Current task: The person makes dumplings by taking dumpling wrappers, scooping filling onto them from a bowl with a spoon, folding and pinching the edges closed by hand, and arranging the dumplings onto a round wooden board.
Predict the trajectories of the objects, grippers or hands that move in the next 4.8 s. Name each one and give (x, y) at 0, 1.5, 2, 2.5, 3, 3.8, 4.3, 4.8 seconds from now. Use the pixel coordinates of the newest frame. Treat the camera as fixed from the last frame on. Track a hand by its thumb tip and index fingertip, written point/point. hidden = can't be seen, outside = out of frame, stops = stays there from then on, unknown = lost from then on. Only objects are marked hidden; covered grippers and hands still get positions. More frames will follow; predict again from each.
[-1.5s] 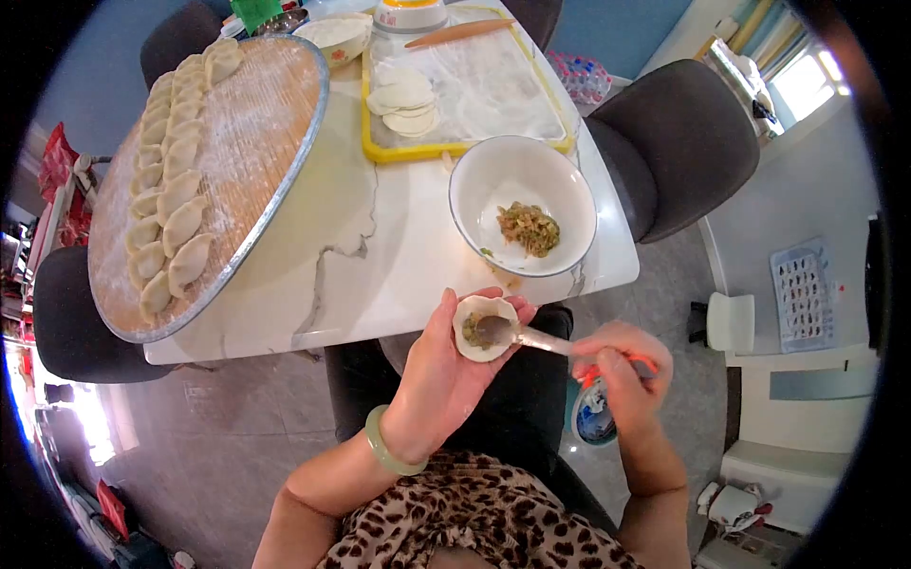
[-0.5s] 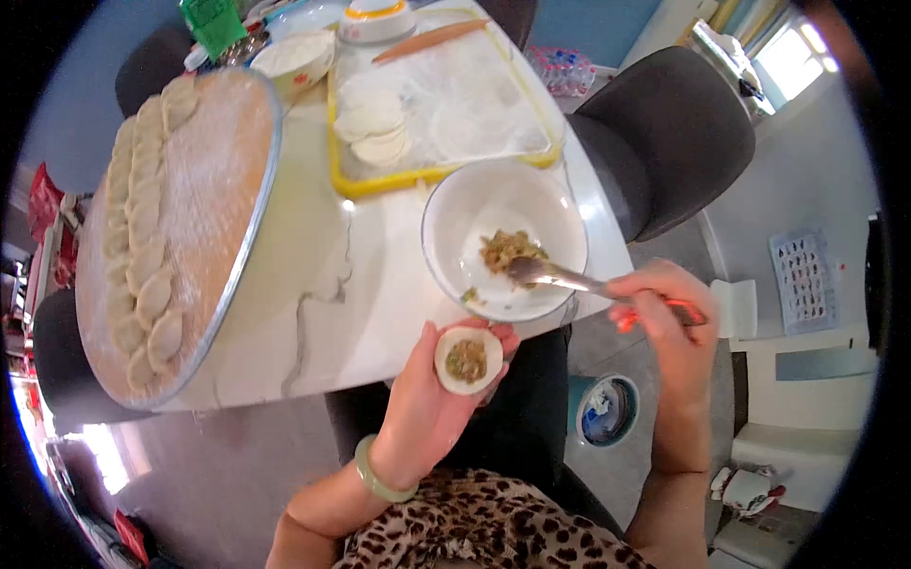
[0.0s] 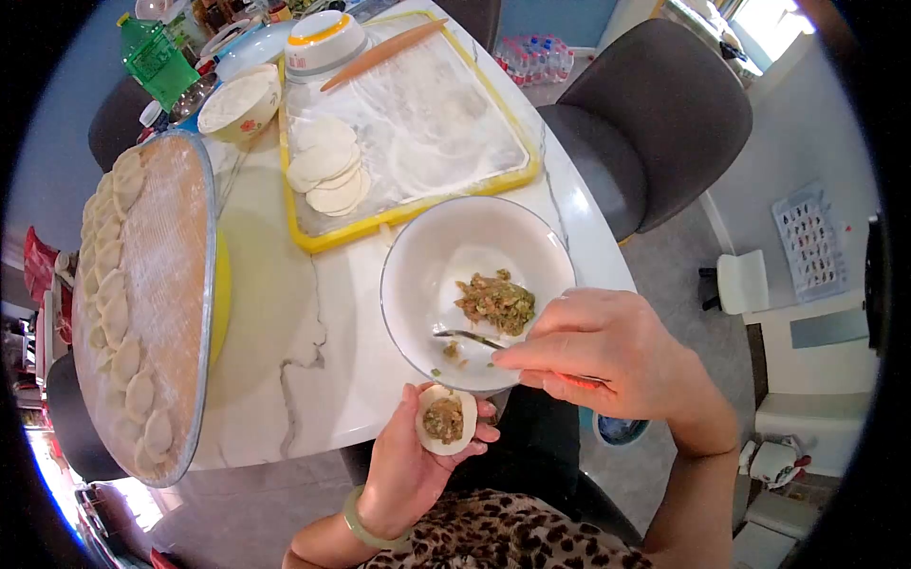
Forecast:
metal spoon with red string: (510, 351) (551, 417) (561, 329) (571, 341) stops
dumpling wrapper with filling: (446, 420) (446, 424) (450, 437) (477, 476) (486, 494) (473, 526) (457, 527) (452, 509)
left hand: (392, 364)/(450, 364) (378, 376)/(439, 371) (386, 386)/(449, 380) (406, 437)/(475, 422) (426, 468)/(483, 454) (471, 517)/(477, 484) (464, 518)/(436, 450) (443, 494)/(450, 450)
right hand: (525, 353)/(507, 332) (604, 384)/(577, 382) (573, 298)/(561, 273) (506, 479)/(493, 487) (499, 482)/(493, 497) (476, 509)/(480, 503) (468, 506)/(459, 511) (434, 528)/(393, 482)

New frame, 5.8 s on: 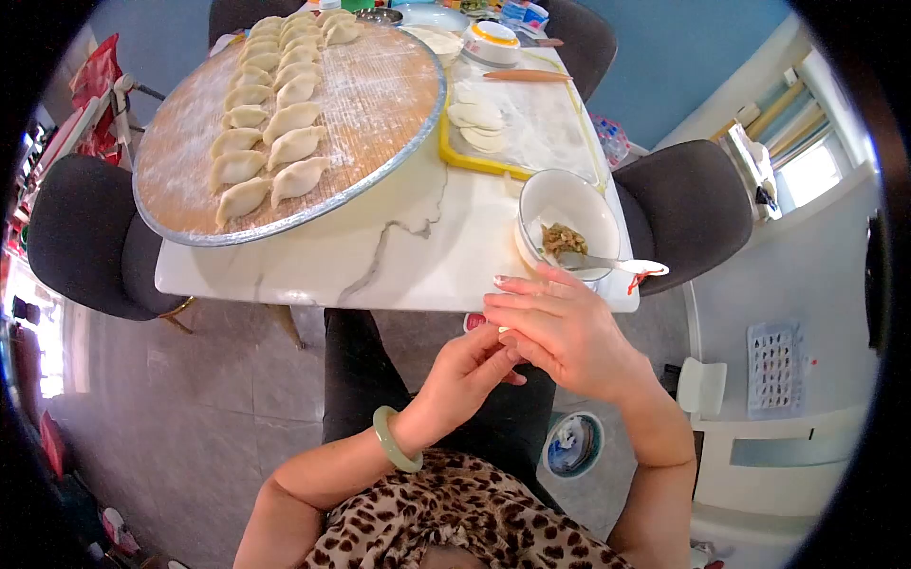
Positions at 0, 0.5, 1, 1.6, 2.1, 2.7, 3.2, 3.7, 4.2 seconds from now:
dumpling wrapper with filling: (505, 331) (504, 331) (502, 331) (521, 356) (522, 361) (523, 364) (523, 359) (524, 353) (539, 339)
left hand: (504, 328)/(515, 322) (495, 319)/(506, 321) (498, 322)/(498, 288) (528, 348)/(517, 310) (528, 351)/(517, 314) (525, 355)/(517, 318) (526, 349)/(521, 315) (524, 345)/(525, 305) (537, 303)/(538, 294)
right hand: (499, 325)/(484, 285) (486, 314)/(479, 291) (507, 338)/(525, 262) (534, 348)/(550, 289) (540, 358)/(538, 278) (530, 361)/(536, 281) (523, 341)/(524, 286) (525, 353)/(526, 268) (567, 299)/(526, 260)

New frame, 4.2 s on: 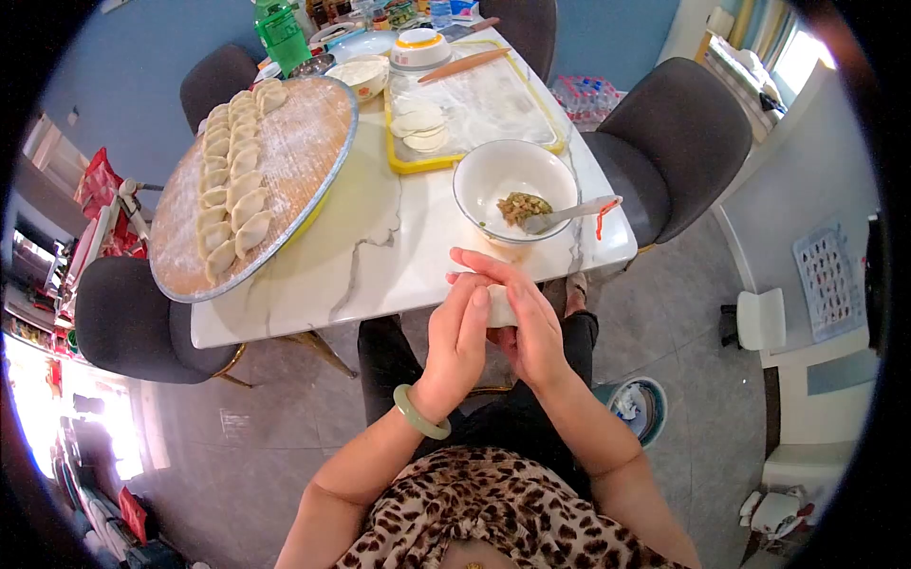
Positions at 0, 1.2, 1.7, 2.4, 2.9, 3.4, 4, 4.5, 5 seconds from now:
dumpling wrapper with filling: (498, 306) (482, 330) (470, 303) (354, 137) (271, 95) (272, 103) stops
dumpling wrapper with filling: hidden hidden hidden hidden hidden hidden (425, 111) (416, 74) (434, 152)
left hand: (475, 271)/(488, 262) (458, 277)/(480, 292) (434, 257)/(472, 280) (353, 223)/(362, 215) (366, 241)/(374, 231) (360, 244)/(369, 239) (352, 243)/(362, 235) (352, 240)/(360, 236) (352, 195)/(388, 178)
right hand: (506, 258)/(459, 232) (472, 280)/(440, 274) (475, 281)/(464, 258) (342, 139)/(325, 120) (269, 88)/(260, 86) (292, 37)/(290, 34) (402, 87)/(407, 85) (405, 47)/(409, 53) (430, 90)/(424, 103)

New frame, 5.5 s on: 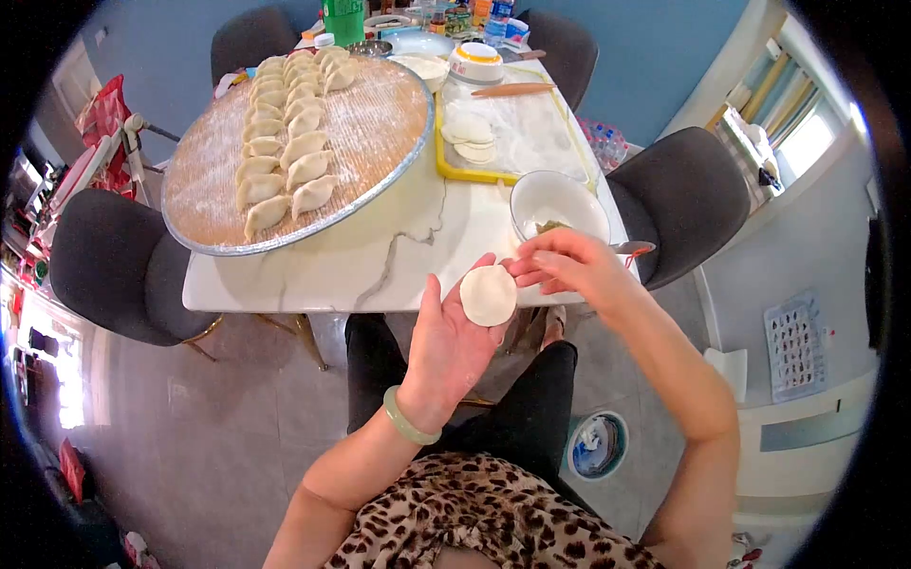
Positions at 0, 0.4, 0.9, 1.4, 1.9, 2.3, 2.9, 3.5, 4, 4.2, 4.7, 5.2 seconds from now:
metal spoon with red string: (626, 249) (626, 249) (625, 201) (589, 178) (593, 188) (592, 166) (602, 209) (580, 266) (569, 317) (584, 307) (555, 335) (564, 336)
dumpling wrapper with filling: (488, 294) (490, 304) (484, 313) (503, 294) (500, 286) (502, 284) (518, 283) (523, 290) (516, 298) (515, 302) (514, 310) (513, 313)
left hand: (419, 252)/(479, 234) (452, 255)/(488, 248) (465, 261)/(488, 267) (485, 250)/(510, 262) (482, 245)/(508, 254) (482, 243)/(506, 251) (497, 241)/(521, 249) (490, 244)/(527, 244) (478, 253)/(515, 251) (475, 257)/(512, 253) (472, 264)/(512, 260) (469, 263)/(514, 262)
right hand: (527, 236)/(512, 238) (613, 264)/(608, 250) (598, 228)/(594, 227) (575, 226)/(576, 219) (585, 223)/(572, 226) (581, 211)/(570, 200) (598, 240)/(585, 240) (584, 295)/(568, 281) (564, 348)/(555, 326) (576, 339)/(573, 312) (548, 364)/(542, 337) (564, 361)/(552, 341)

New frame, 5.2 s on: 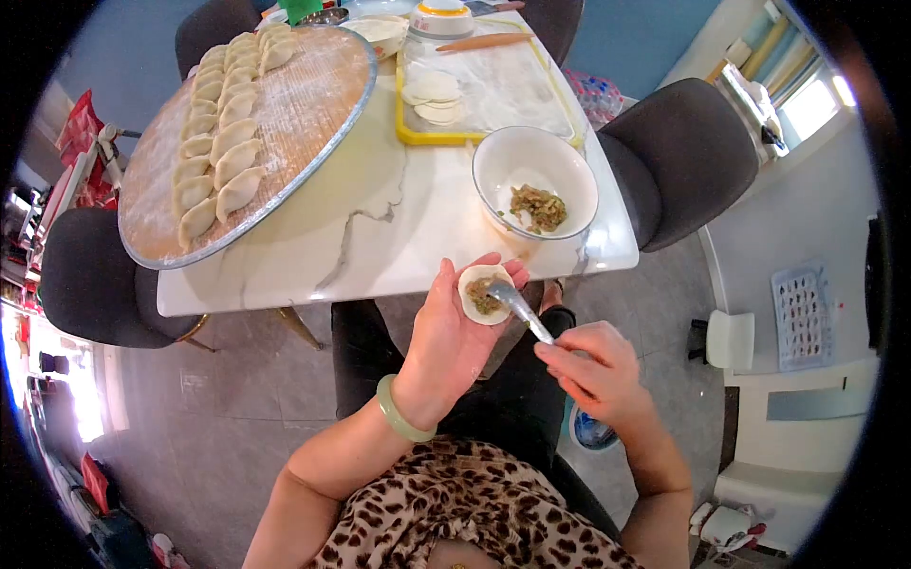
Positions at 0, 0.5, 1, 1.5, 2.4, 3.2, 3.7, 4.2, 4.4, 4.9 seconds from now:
metal spoon with red string: (538, 329) (550, 324) (566, 311) (566, 312) (574, 222) (564, 222) stops
dumpling wrapper with filling: (485, 294) (487, 294) (485, 295) (487, 296) (480, 302) (503, 311) (511, 348) (504, 362) (503, 359) (501, 334)
left hand: (432, 240)/(485, 235) (434, 240)/(489, 234) (432, 242)/(485, 236) (435, 242)/(487, 235) (433, 244)/(483, 238) (461, 255)/(513, 250) (511, 341)/(525, 303) (507, 350)/(504, 259) (513, 349)/(510, 250) (502, 332)/(503, 289)
right hand: (546, 348)/(529, 329) (568, 315)/(549, 304) (586, 302)/(567, 291) (586, 302)/(565, 293) (579, 202)/(576, 189) (517, 313)/(520, 301) (515, 329)/(523, 308) (513, 343)/(509, 316) (518, 339)/(514, 321) (497, 336)/(484, 257)

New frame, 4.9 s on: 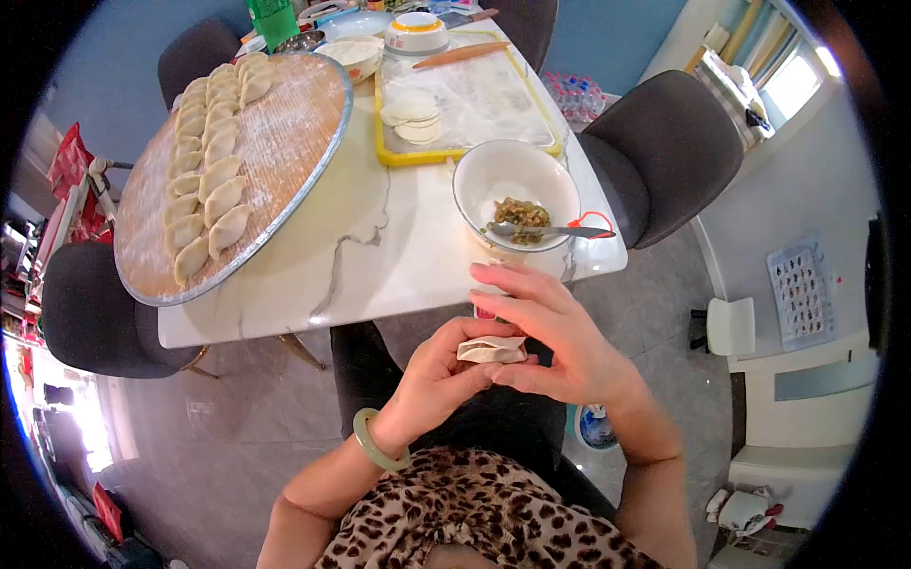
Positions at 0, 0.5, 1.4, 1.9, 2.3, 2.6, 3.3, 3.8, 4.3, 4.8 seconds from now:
dumpling wrapper with filling: (491, 349) (491, 331) (497, 326) (490, 325) (483, 341) (501, 353) (504, 367) (498, 376) (489, 373) (516, 356)
left hand: (492, 346)/(492, 304) (491, 322)/(502, 291) (483, 321)/(494, 308) (471, 306)/(483, 285) (469, 331)/(460, 299) (484, 345)/(474, 310) (498, 361)/(503, 325) (497, 367)/(500, 333) (496, 359)/(494, 325) (522, 338)/(513, 301)
right hand: (487, 351)/(468, 277) (483, 327)/(462, 276) (470, 319)/(452, 273) (477, 336)/(463, 247) (484, 347)/(498, 266) (501, 357)/(498, 290) (515, 373)/(513, 282) (497, 369)/(489, 308) (484, 366)/(473, 303) (545, 311)/(498, 264)

